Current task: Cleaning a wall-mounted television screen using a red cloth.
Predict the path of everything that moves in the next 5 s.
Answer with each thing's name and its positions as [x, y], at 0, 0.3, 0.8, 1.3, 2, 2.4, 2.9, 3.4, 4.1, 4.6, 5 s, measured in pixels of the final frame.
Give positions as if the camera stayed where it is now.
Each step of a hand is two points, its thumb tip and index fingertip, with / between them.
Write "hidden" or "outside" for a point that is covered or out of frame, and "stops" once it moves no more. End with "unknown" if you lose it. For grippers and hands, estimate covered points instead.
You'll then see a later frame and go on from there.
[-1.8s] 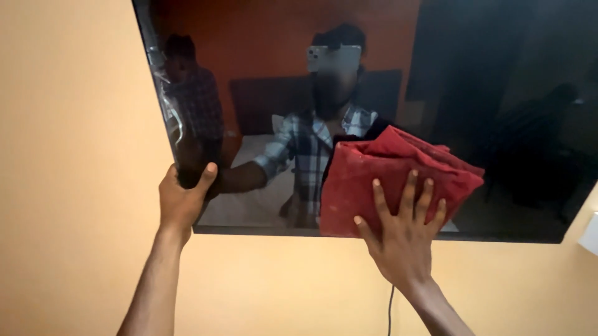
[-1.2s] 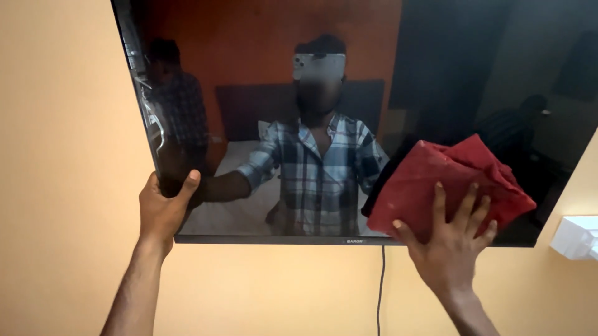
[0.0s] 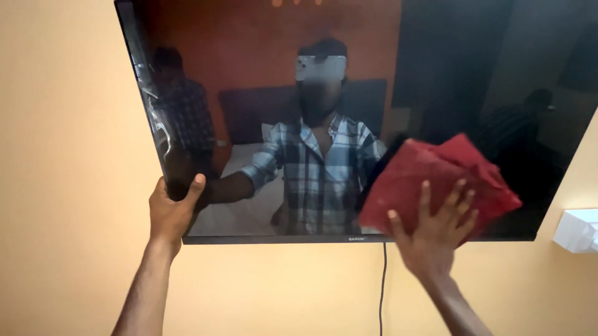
red folded cloth: [437, 189] [458, 145] [451, 53] [370, 59] [348, 164] [448, 135] [542, 151] [528, 223] [455, 223] [388, 232] [348, 235]
left hand: [203, 178]/[192, 178] [204, 179]/[192, 178] [202, 182]/[193, 186] [203, 180]/[193, 185] [203, 180]/[190, 186] [203, 181]/[190, 186] [204, 181]/[189, 189] [200, 191]/[180, 194] [192, 186]/[178, 188] stops
right hand: [388, 216]/[427, 180] [405, 175]/[445, 134] [391, 96]/[431, 40] [316, 103]/[335, 46] [320, 201]/[318, 160] [398, 173]/[424, 125] [487, 171]/[538, 138] [483, 232]/[532, 209] [409, 243]/[444, 212] [345, 259]/[363, 222] [310, 269]/[323, 231]

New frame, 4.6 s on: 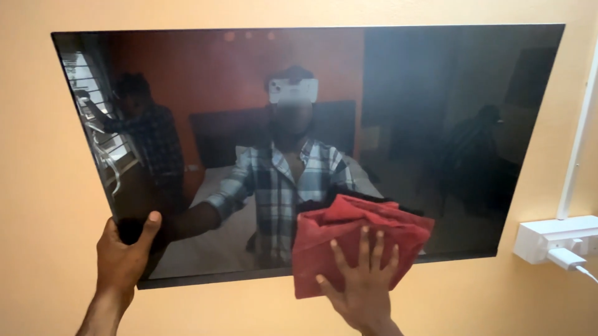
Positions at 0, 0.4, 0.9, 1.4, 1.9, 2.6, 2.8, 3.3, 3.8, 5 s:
red folded cloth: [359, 245] [321, 252] [314, 241] [306, 198] [308, 128] [312, 45] [315, 44] [358, 49] [407, 50] [510, 42]
right hand: [319, 276]/[335, 238] [285, 290]/[296, 250] [282, 277]/[287, 237] [274, 235]/[275, 192] [269, 172]/[274, 121] [275, 92]/[278, 27] [282, 83]/[288, 14] [339, 46]/outside [394, 43]/[407, 0] [509, 42]/[530, 16]

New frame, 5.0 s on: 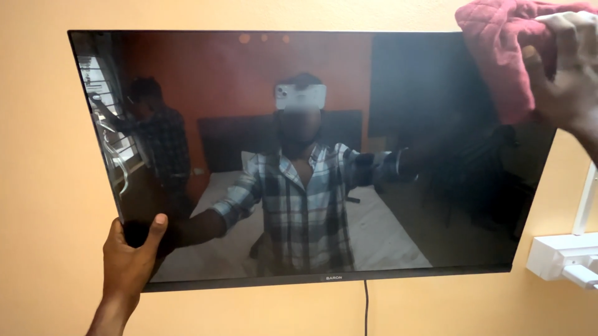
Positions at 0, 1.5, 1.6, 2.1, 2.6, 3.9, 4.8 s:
red folded cloth: [528, 56] [509, 195] [507, 210] [496, 250] [501, 225] [505, 75] [330, 104]
right hand: [528, 56]/[549, 30] [483, 214]/[510, 179] [482, 227]/[508, 193] [474, 262]/[499, 230] [476, 238]/[504, 205] [474, 87]/[503, 41] [303, 125]/[312, 76]

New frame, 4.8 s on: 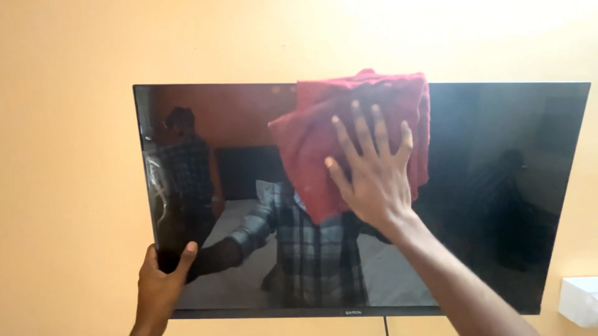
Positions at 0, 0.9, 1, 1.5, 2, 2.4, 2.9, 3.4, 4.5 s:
red folded cloth: [355, 142] [359, 259] [361, 265] [392, 273] [448, 278] [490, 279] [487, 277] [462, 258] [480, 135]
right hand: [330, 161]/[338, 118] [335, 280]/[344, 243] [338, 286]/[347, 248] [365, 293]/[380, 254] [419, 293]/[440, 256] [458, 290]/[480, 256] [458, 288]/[480, 255] [418, 273]/[444, 234] [431, 149]/[459, 105]

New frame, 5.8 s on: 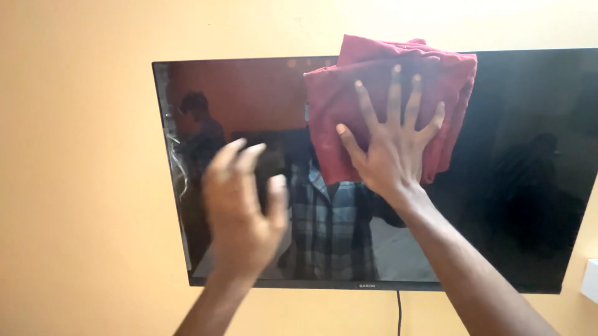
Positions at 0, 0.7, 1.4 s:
red folded cloth: [391, 110] [398, 106] [371, 80]
left hand: [276, 179]/[254, 147] [425, 116]/[413, 69] [398, 90]/[390, 35]
right hand: [339, 129]/[360, 83] [410, 107]/[428, 64] [483, 61]/[480, 53]

